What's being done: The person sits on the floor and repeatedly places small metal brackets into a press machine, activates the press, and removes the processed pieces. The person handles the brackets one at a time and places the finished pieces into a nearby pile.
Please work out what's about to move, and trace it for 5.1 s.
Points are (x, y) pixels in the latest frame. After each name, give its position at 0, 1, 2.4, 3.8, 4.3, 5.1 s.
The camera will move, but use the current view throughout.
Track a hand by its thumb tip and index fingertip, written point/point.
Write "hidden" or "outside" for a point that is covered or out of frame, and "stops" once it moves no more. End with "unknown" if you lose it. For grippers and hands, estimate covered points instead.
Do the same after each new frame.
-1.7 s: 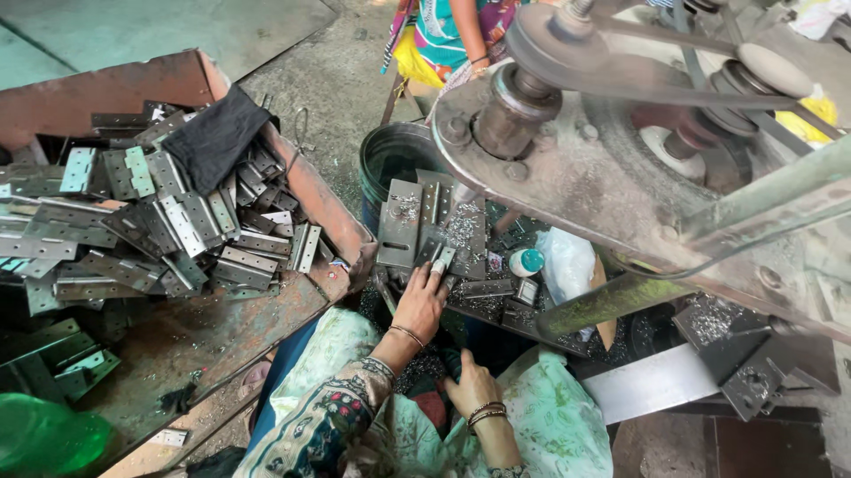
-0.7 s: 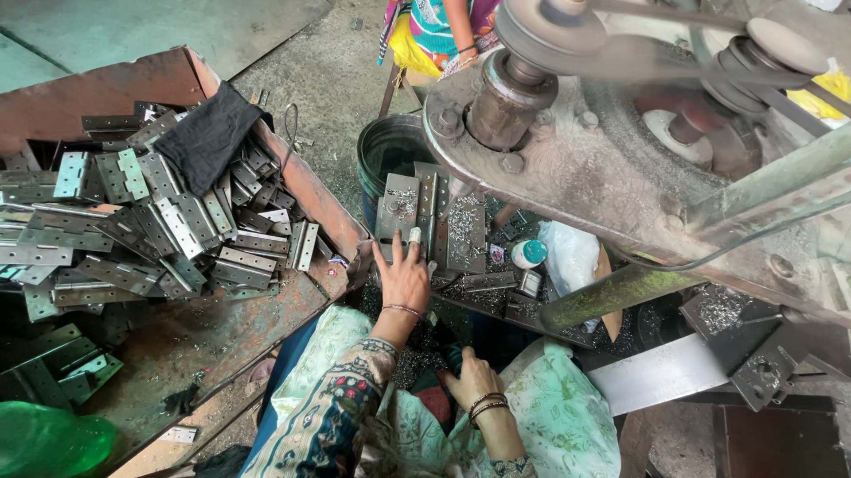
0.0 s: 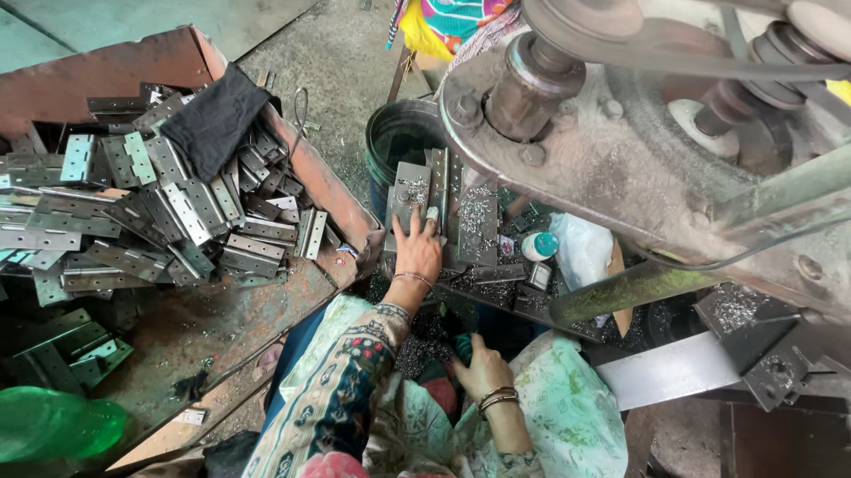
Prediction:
steel hinge with holes: (436, 212) (435, 197) (445, 190) (449, 264) (484, 250) (443, 235)
left hand: (438, 246)/(433, 240) (435, 236)/(432, 231) (443, 214)/(438, 208) (439, 277)/(442, 258) (447, 252)/(447, 238) (434, 267)/(428, 258)
right hand: (453, 362)/(475, 338) (451, 363)/(473, 341) (452, 364)/(473, 340) (460, 346)/(479, 330) (511, 266)/(516, 263) (451, 344)/(465, 316)

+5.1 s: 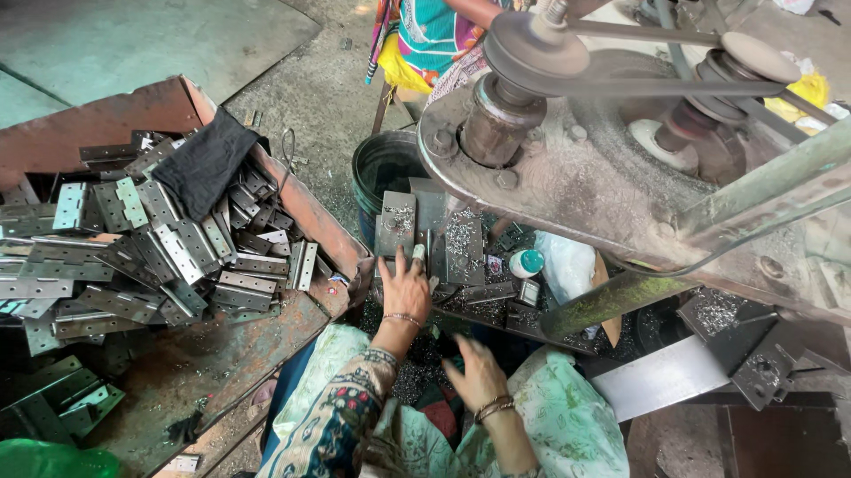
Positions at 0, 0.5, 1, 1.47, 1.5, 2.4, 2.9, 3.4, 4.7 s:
steel hinge with holes: (429, 255) (429, 252) (427, 238) (427, 222) (428, 219) (426, 212) stops
steel hinge with holes: (243, 291) (243, 291) (243, 291) (243, 291) (243, 291) (243, 291) (243, 291) (244, 291) (257, 338)
steel hinge with holes: (261, 266) (261, 266) (261, 266) (261, 266) (261, 266) (261, 266) hidden hidden (265, 323)
press lever with teal-wrapped handle: (451, 361) (451, 376) (450, 382) (449, 378) (450, 372) (448, 360) (436, 354) (440, 356) (447, 362)
left hand: (423, 287)/(417, 279) (425, 282)/(421, 272) (427, 268)/(421, 261) (421, 258)/(422, 246) (421, 261)/(422, 248) (369, 294)/(372, 260) (256, 289)/(262, 264) (270, 308)/(266, 285) (263, 355)/(262, 335)
right hand: (444, 362)/(457, 332) (449, 398)/(467, 353) (445, 391)/(464, 357) (443, 386)/(464, 362) (444, 385)/(464, 363) (451, 380)/(464, 349) stops

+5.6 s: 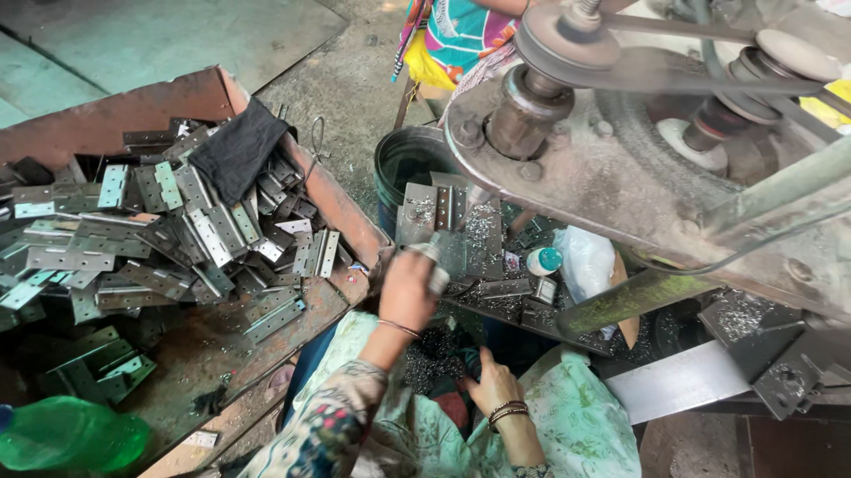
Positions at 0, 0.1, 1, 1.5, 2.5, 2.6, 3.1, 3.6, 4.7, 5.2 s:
steel hinge with holes: (449, 208) (449, 208) (449, 208) (452, 204) (453, 187) hidden hidden hidden hidden hidden
steel hinge with holes: (432, 262) (448, 262) (455, 263) (452, 250) (453, 228) (453, 219) (451, 212) (452, 213) (473, 285) (458, 276)
left hand: (440, 276)/(432, 251) (450, 304)/(453, 278) (453, 294)/(456, 272) (448, 267)/(443, 264) (443, 248)/(444, 237) (442, 246)/(442, 237) (446, 236)/(444, 230) (447, 237)/(447, 225) (443, 284)/(439, 271) (425, 277)/(430, 248)
right hand: (464, 376)/(482, 345) (463, 378)/(483, 345) (465, 381)/(484, 358) (462, 385)/(482, 365) (466, 377)/(487, 353) (463, 378)/(485, 355) (465, 379)/(485, 357) (460, 386)/(480, 364) (522, 313)/(509, 300) (477, 299)/(479, 280)

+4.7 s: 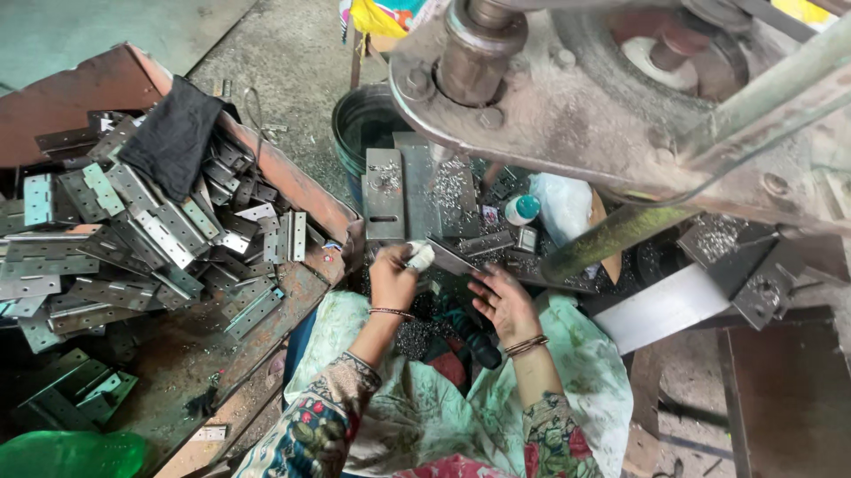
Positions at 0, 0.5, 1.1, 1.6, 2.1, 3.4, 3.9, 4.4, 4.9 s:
steel hinge with holes: (449, 258) (434, 250) (421, 229) (416, 222) (419, 210) (417, 191) (417, 188) (424, 188) (424, 188)
press lever with teal-wrapped handle: (468, 332) (468, 332) (468, 332) (455, 342) (456, 336) (457, 331) (449, 347) (442, 332) (436, 330)
left hand: (419, 260)/(413, 247) (400, 256)/(401, 225) (418, 263)/(415, 250) (419, 247)/(415, 232) (417, 236)/(416, 218) (415, 236)/(413, 223) (421, 229)/(417, 215) (287, 326)/(279, 308) (249, 312)/(241, 304)
right hand: (502, 277)/(488, 266) (457, 270)/(456, 250) (449, 320)/(457, 286) (451, 357)/(466, 320) (451, 351)/(468, 322) (456, 346)/(472, 316) (451, 356)/(467, 336) (459, 342)/(471, 316) (457, 343)/(470, 317)

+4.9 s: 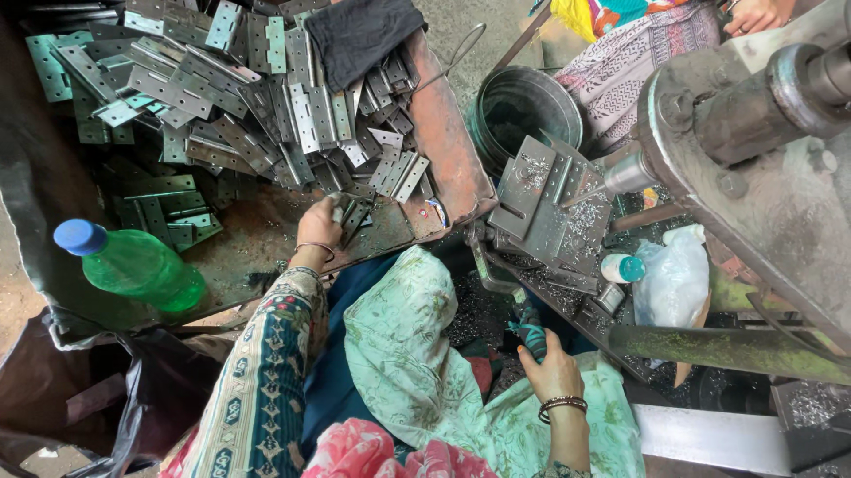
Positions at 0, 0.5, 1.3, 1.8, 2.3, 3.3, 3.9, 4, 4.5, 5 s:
steel hinge with holes: (350, 216) (363, 203) (559, 239) (555, 221) (562, 208) (563, 198) (565, 199) (565, 199) (571, 193) (564, 199)
press lever with teal-wrapped handle: (531, 336) (524, 336) (536, 333) (519, 336) (513, 340) (520, 337) (523, 336) (519, 341) (521, 331) (506, 349)
left hand: (341, 211)/(337, 200) (357, 206)/(350, 185) (531, 267)/(541, 244) (542, 242)/(537, 227) (542, 236)/(540, 220) (535, 214)/(539, 208) (540, 217)/(540, 209) (542, 215)/(541, 207) (543, 219)/(541, 207) (549, 218)/(545, 205)
right hand: (519, 348)/(542, 330) (513, 346)/(539, 326) (524, 351)/(549, 337) (508, 354)/(530, 346) (502, 355)/(526, 345) (512, 356)/(537, 341) (515, 354)/(542, 337) (510, 356)/(534, 342) (508, 354)/(533, 342) (501, 361)/(521, 353)

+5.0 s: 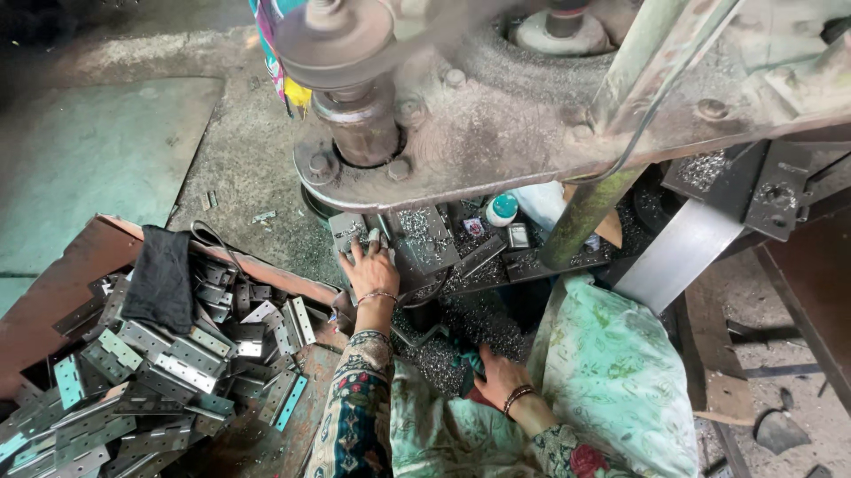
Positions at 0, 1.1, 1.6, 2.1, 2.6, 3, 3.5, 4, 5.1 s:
steel hinge with holes: (383, 235) (394, 263) (398, 256) (403, 258) (397, 266) (401, 277) (434, 272) (390, 269) (381, 244)
press lever with teal-wrapped handle: (473, 361) (472, 334) (472, 334) (472, 334) (472, 334) (454, 328) (458, 341) (458, 341) (467, 352)
left hand: (390, 255)/(383, 248) (405, 306)/(398, 291) (407, 299)/(402, 290) (409, 293)/(403, 283) (417, 305)/(397, 282) (396, 311)/(392, 286) (402, 296)/(405, 275) (409, 302)/(391, 285) (391, 268)/(386, 265)

